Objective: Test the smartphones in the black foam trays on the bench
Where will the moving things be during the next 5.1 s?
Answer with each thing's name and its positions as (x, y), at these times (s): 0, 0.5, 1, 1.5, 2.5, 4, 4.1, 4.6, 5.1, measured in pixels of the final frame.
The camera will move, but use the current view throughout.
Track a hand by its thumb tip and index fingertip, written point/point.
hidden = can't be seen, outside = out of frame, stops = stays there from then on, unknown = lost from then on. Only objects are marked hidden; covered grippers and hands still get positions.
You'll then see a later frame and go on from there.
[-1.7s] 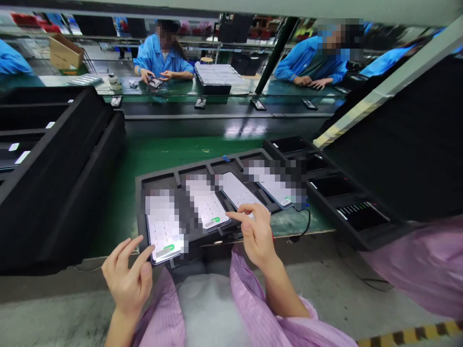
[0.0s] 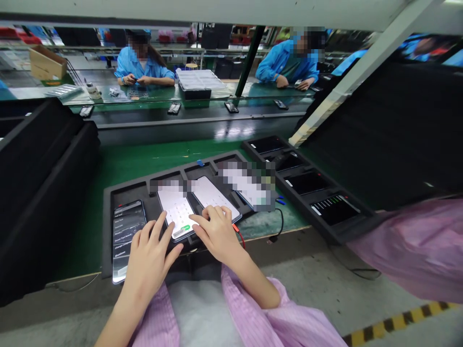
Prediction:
left hand: (176, 240)/(173, 224) (178, 242)/(174, 226) (177, 239)/(173, 224) (177, 240)/(174, 224) (169, 238)/(173, 221) (171, 242)/(175, 228) (170, 242)/(175, 227) (170, 241)/(175, 226) (162, 245)/(170, 226)
right hand: (194, 224)/(190, 220) (182, 211)/(183, 201) (193, 225)/(191, 222) (193, 223)/(191, 219) (194, 221)/(190, 222) (184, 209)/(185, 199) (188, 209)/(188, 198) (195, 219)/(190, 219) (251, 200)/(238, 191)

